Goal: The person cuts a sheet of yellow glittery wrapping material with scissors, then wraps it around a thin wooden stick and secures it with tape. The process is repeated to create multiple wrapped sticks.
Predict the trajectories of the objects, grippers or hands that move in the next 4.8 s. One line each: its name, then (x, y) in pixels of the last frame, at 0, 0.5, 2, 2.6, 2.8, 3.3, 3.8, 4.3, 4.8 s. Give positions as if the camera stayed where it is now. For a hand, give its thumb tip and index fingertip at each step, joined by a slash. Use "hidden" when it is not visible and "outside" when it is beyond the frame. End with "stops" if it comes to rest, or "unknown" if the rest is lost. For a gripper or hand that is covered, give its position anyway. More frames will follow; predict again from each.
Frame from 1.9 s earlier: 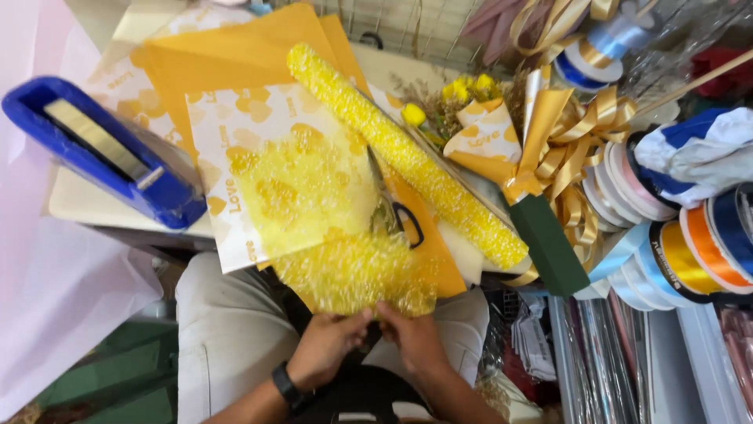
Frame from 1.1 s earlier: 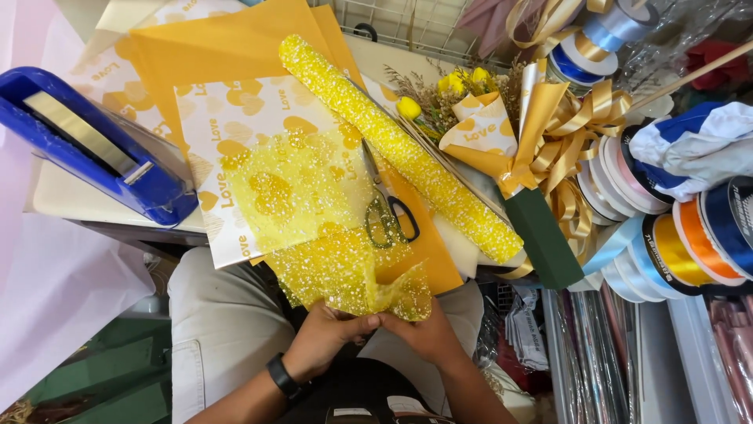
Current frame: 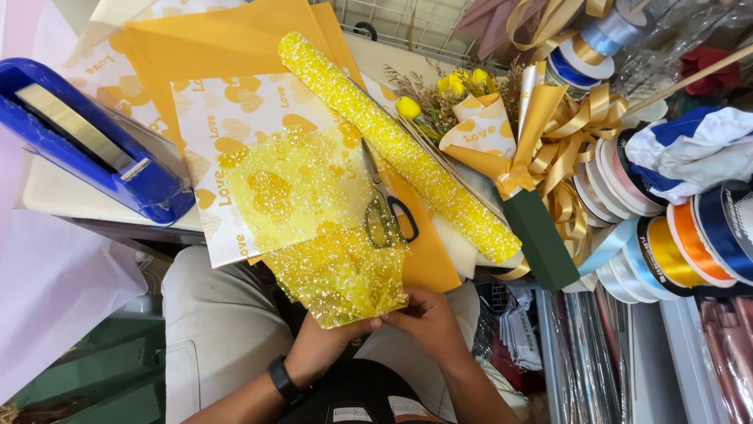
yellow glittery mesh piece: (347, 280) (322, 278) (280, 180) (292, 205) (291, 216) (273, 212) (143, 268) (158, 272) (178, 330)
thin wooden stick: hidden hidden (443, 142) (347, 222) (352, 230) (332, 222) (286, 205) (285, 228) (281, 213)
left hand: (378, 324)/(368, 289) (368, 304)/(360, 299) (337, 202)/(344, 192) (346, 227)/(333, 196) (351, 232)/(339, 215) (345, 205)/(327, 221) (199, 238)/(206, 226) (213, 253)/(212, 234) (189, 314)/(237, 257)
right hand: (380, 315)/(380, 300) (373, 302)/(372, 294) (455, 209)/(467, 195) (404, 250)/(368, 236) (378, 247)/(368, 242) (333, 227)/(330, 230) (131, 133)/(145, 99) (169, 195)/(186, 177) (278, 260)/(287, 283)

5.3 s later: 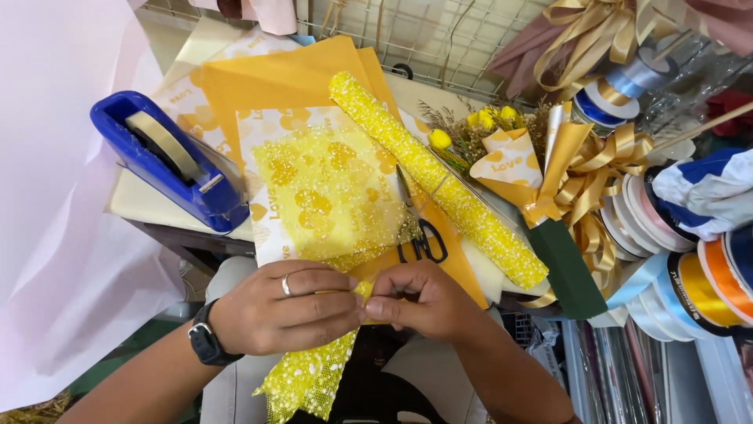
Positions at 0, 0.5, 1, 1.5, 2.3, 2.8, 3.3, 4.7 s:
yellow glittery mesh piece: (312, 367) (302, 321) (299, 274) (332, 252) (370, 319) (384, 322) (397, 314) (395, 338)
thin wooden stick: (418, 212) (450, 244) (480, 280) (471, 335) (547, 238) (540, 173) (536, 194) (542, 196)
left hand: (351, 323)/(353, 318) (329, 299)/(361, 273) (363, 262)/(362, 253) (367, 264)/(378, 260) (390, 294)/(396, 225) (393, 286)/(398, 234) (399, 282)/(422, 235) (418, 304)/(425, 230)
right hand: (368, 307)/(378, 318) (379, 297)/(369, 299) (377, 270)/(379, 246) (380, 268)/(376, 270) (412, 300)/(399, 276) (411, 280)/(403, 275) (418, 270)/(418, 265) (434, 281)/(424, 262)

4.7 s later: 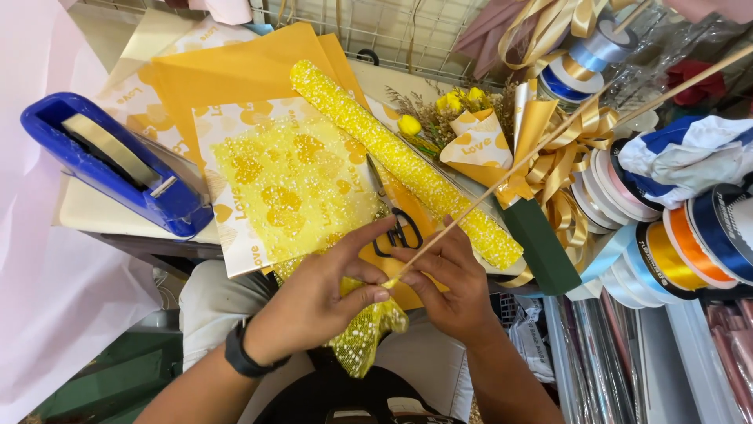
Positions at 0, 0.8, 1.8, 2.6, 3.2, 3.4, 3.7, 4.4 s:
yellow glittery mesh piece: (367, 332) (361, 323) (415, 295) (368, 355) (373, 330) (375, 316) (333, 322) (305, 306)
thin wooden stick: (506, 177) (447, 207) (536, 156) (485, 184) (466, 192) (459, 216) (368, 185) (288, 158)
left hand: (389, 296)/(392, 220) (374, 281)/(375, 226) (434, 332)/(444, 301) (401, 304)/(404, 224) (395, 287)/(390, 235) (385, 285)/(389, 244) (363, 272)/(371, 279) (305, 256)/(306, 255)
right hand: (404, 271)/(393, 253) (385, 263)/(381, 261) (426, 250)/(434, 265) (418, 279)/(400, 278) (387, 270)/(404, 274) (389, 268)/(396, 270) (390, 259)/(381, 239) (197, 190)/(181, 147)

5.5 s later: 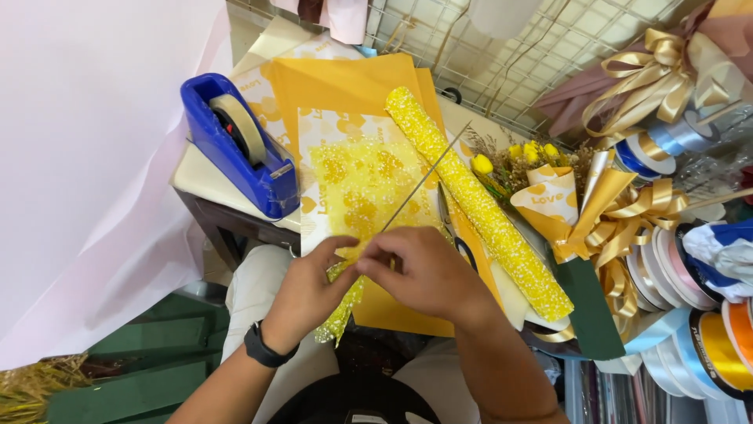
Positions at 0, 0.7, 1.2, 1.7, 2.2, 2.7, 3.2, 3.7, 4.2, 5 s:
yellow glittery mesh piece: (339, 312) (385, 296) (379, 328) (409, 350) (416, 329) (405, 336) (451, 355) (424, 339) (459, 317) (536, 296)
thin wooden stick: (424, 180) (455, 227) (440, 257) (469, 196) (526, 193) (518, 232) (458, 213) (499, 231) (568, 250) (562, 204)
left hand: (361, 263)/(355, 236) (393, 278)/(392, 259) (407, 281)/(407, 286) (425, 317)/(417, 229) (429, 312)/(444, 258) (429, 308)/(442, 241) (417, 303)/(447, 249) (440, 312)/(455, 259) (444, 279)/(460, 257) (388, 257)/(388, 248)
right hand: (362, 265)/(364, 270) (409, 273)/(408, 271) (416, 283)/(413, 283) (429, 299)/(422, 280) (424, 282)/(435, 284) (435, 299)/(434, 295) (440, 294)/(448, 298) (432, 300)/(445, 305) (478, 287)/(477, 291) unknown

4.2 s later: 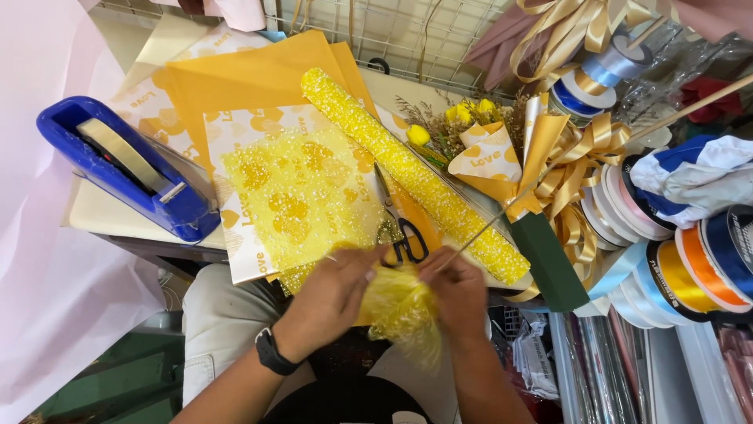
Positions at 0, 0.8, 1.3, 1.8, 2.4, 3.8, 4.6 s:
yellow glittery mesh piece: (402, 306) (430, 290) stops
thin wooden stick: (500, 214) (432, 188) stops
yellow glittery mesh piece: (302, 194) (302, 194) (302, 194) (302, 194) (303, 197) (351, 182) (330, 265)
left hand: (374, 273)/(390, 244) (328, 254)/(328, 245) (327, 256)/(328, 246) (324, 251)/(324, 240) (328, 252)/(330, 247) (298, 215)/(278, 183) (340, 293)/(340, 292)

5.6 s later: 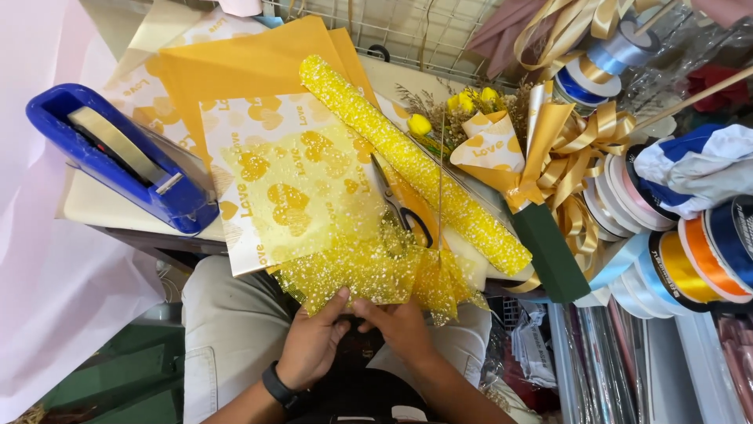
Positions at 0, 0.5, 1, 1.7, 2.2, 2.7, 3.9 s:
yellow glittery mesh piece: (351, 269) (340, 270) (343, 270) (336, 273) (338, 266) (351, 272) (325, 263)
left hand: (345, 291)/(338, 298) (337, 300)/(342, 299) (339, 304)/(342, 301) (344, 306)/(346, 306) (355, 296)/(359, 297) (363, 310)/(360, 311) (362, 293)/(365, 286)
right hand: (356, 303)/(358, 300) (352, 299)/(349, 312) (351, 300)/(354, 316) (353, 308)/(349, 301) (363, 294)/(367, 292) (370, 310)/(388, 314) (440, 167)/(446, 165)

